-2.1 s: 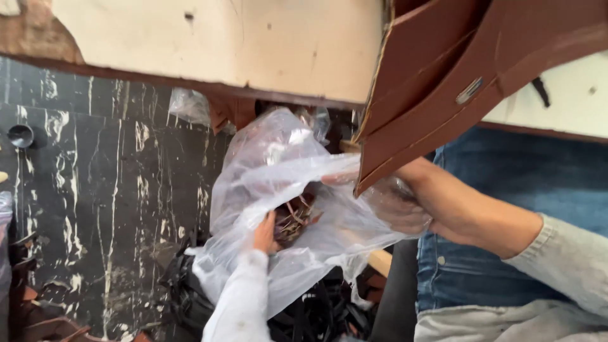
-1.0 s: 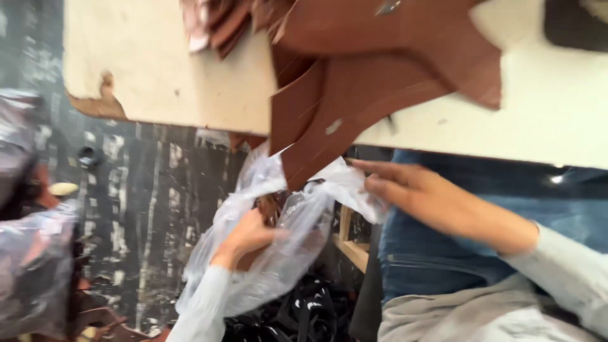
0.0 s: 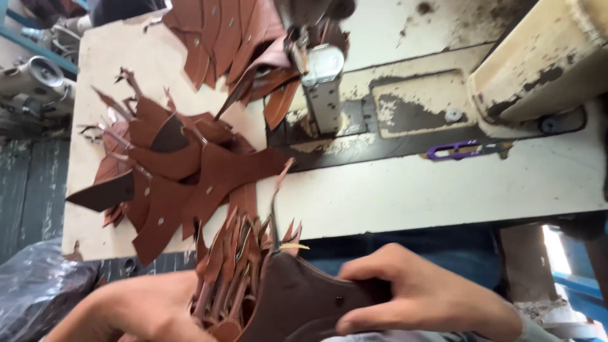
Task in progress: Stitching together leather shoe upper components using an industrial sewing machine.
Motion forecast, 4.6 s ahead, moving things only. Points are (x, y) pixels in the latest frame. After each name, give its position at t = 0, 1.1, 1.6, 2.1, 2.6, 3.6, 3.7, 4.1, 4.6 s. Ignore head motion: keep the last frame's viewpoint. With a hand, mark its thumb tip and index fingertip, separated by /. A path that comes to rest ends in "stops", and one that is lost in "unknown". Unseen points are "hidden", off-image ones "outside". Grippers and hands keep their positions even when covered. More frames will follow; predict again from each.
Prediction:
stack of brown leather uppers: (242, 280) (399, 130) stops
brown leather shoe upper: (299, 299) (379, 123) (387, 104) outside outside outside outside outside outside
brown leather shoe upper: hidden hidden hidden hidden hidden (411, 125) (411, 125) (400, 133) outside
right hand: (343, 325)/(339, 300) (454, 175)/(451, 130) (454, 140)/(453, 124) (479, 21)/outside (469, 34)/outside (463, 67)/(462, 3) (440, 124)/(457, 73) (435, 164)/(445, 133) (474, 19)/outside

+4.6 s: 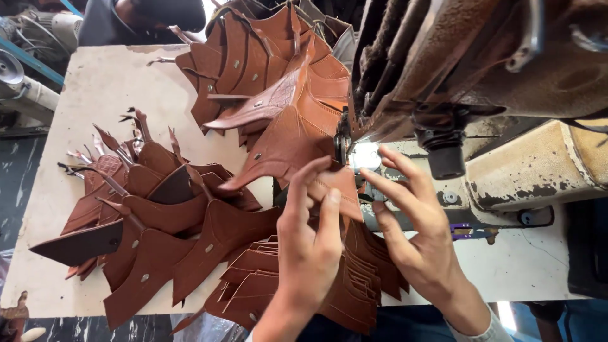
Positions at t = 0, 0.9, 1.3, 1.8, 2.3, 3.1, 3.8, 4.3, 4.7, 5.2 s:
brown leather shoe upper: (295, 147) (295, 87) (297, 104) (297, 104) (297, 104) (297, 104) hidden hidden hidden hidden
brown leather shoe upper: hidden (332, 292) (333, 297) (325, 265) (308, 251) (297, 134) (286, 102) (286, 102) hidden hidden
brown leather shoe upper: hidden hidden hidden hidden hidden (335, 261) (319, 226) (268, 142) (273, 118) (269, 93)
left hand: (332, 195)/(325, 164) (326, 134)/(325, 113) (322, 300)/(317, 280) (344, 315)/(330, 272) (363, 306)/(335, 254) (328, 166)/(325, 146) (335, 238)/(323, 206) (324, 192)/(318, 162) (323, 161)/(321, 141) (318, 135)/(309, 102)
right hand: (381, 205)/(367, 171) (341, 316)/(357, 265) (348, 321)/(359, 288) (355, 289)/(356, 261) (369, 284)/(363, 265) (375, 217)/(350, 177) (367, 273)/(365, 261) (364, 213)/(351, 178) (372, 213)/(345, 173) (334, 311)/(347, 260)

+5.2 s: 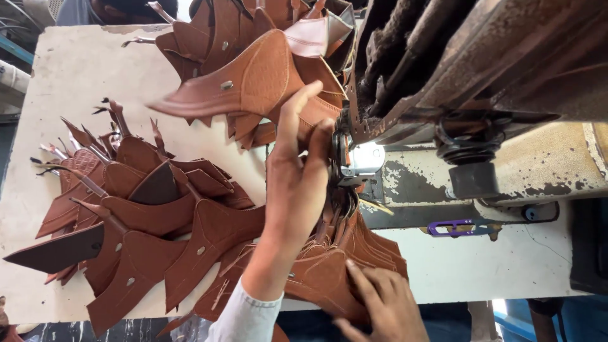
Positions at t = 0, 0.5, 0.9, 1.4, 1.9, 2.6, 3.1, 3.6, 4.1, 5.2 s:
chained bunch of stitched leather uppers: (219, 40) (219, 40) (219, 40) (219, 40) (219, 40) (237, 42) (277, 37) stops
brown leather shoe upper: (266, 78) (259, 94) (259, 94) (259, 94) hidden hidden hidden hidden hidden hidden
brown leather shoe upper: (328, 277) (323, 264) (279, 156) (273, 111) (269, 87) (280, 78) stops
brown leather shoe upper: hidden hidden hidden (327, 264) (327, 264) (335, 251) (297, 212) (290, 143) (289, 108) (317, 102)
brown leather shoe upper: hidden hidden hidden hidden hidden hidden hidden hidden (341, 279) (290, 143)
left hand: (325, 126)/(314, 87) (353, 295)/(338, 260) (336, 206)/(327, 169) (330, 163)/(331, 131) (326, 140)/(302, 91) (287, 112)/(281, 105) (365, 262)/(339, 217) (346, 185)/(341, 152) (340, 139)/(342, 111) (346, 185)/(343, 152)
right hand: (341, 314)/(355, 261) (370, 274)/(364, 254) (384, 210)/(375, 176) (384, 211)/(353, 170) (357, 293)/(364, 244) (383, 272)/(379, 263) (380, 232)/(368, 222) (395, 211)/(372, 174) (401, 223)/(375, 175) (395, 213)/(374, 173)

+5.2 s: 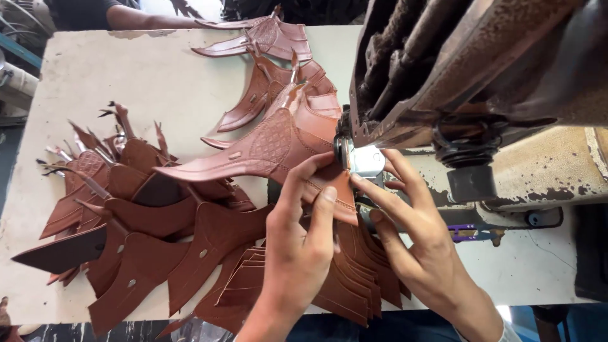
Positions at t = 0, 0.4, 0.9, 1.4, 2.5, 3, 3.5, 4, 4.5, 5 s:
brown leather shoe upper: (275, 147) (283, 124) (293, 125) (269, 87) (269, 87) (269, 87) (269, 87) (269, 87) (269, 87) hidden
brown leather shoe upper: hidden (320, 284) (320, 284) (322, 286) (287, 129) (287, 97) (295, 112) stops
brown leather shoe upper: hidden hidden hidden hidden (322, 272) (322, 272) (310, 222) (278, 149) (284, 127) (289, 103)
left hand: (333, 189)/(330, 157) (325, 158)/(329, 133) (325, 175)/(316, 145) (330, 310)/(316, 292) (327, 166)/(326, 141) (327, 124)/(330, 98) (350, 261)/(338, 222) (331, 195)/(327, 160) (329, 164)/(333, 137) (334, 126)/(337, 107)
right hand: (382, 217)/(359, 177) (383, 219)/(354, 177) (352, 313)/(349, 280) (350, 314)/(355, 282) (392, 217)/(358, 175) (351, 297)/(359, 247) (380, 252)/(377, 232) (386, 207)/(369, 172) (395, 217)/(359, 174) (434, 259)/(433, 222)

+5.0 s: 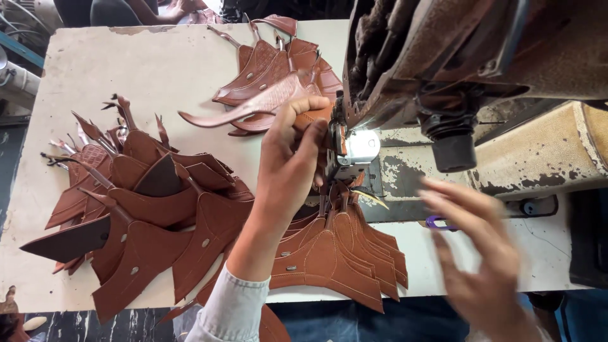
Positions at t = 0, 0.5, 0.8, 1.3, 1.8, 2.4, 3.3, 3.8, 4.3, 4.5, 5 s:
brown leather shoe upper: (280, 98) (283, 106) (215, 141) (220, 196) stops
purple thread snips: (440, 223) (440, 223) (440, 223) (446, 227) (329, 277) (361, 264) (397, 211) (339, 195) (401, 229) (436, 280) (454, 303)
shiny metal bobbin cover plate: (363, 144) (363, 144) (363, 144) (363, 144) (356, 153) (359, 157) (446, 166) (443, 168) (440, 169) (450, 244) (485, 224)
left hand: (324, 120)/(327, 102) (336, 124)/(344, 108) (297, 165)/(303, 147) (378, 256)/(377, 229) (354, 247)/(346, 217) (384, 249)/(383, 222) (395, 208)/(401, 177) (357, 181)/(353, 165) (411, 218)/(408, 194) (440, 279)/(441, 261) (446, 314)/(437, 271)

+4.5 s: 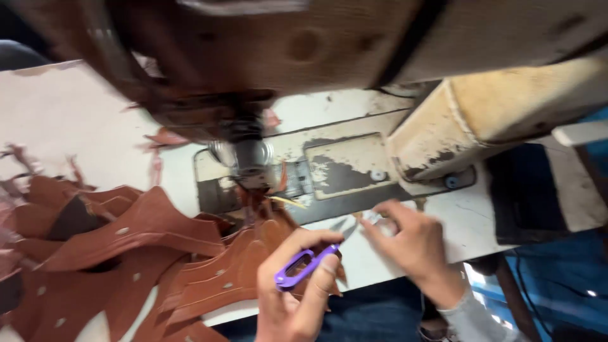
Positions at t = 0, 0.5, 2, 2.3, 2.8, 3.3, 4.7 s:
purple thread snips: (315, 258) (373, 278) (341, 289) (341, 281) (352, 278) (349, 296) (310, 299)
shiny metal bobbin cover plate: (382, 222) (420, 198) stops
left hand: (336, 257)/(340, 240) (379, 291)/(369, 250) (357, 276)/(349, 266) (356, 268)/(352, 262) (358, 273)/(360, 260) (352, 284)/(353, 275) (323, 284)/(317, 279)
right hand: (362, 218)/(376, 206) (562, 133)/(558, 135) (588, 97)/(579, 90) (557, 111)/(555, 102) (528, 110)/(538, 95) (473, 103)/(484, 89) (510, 74)/(520, 63)

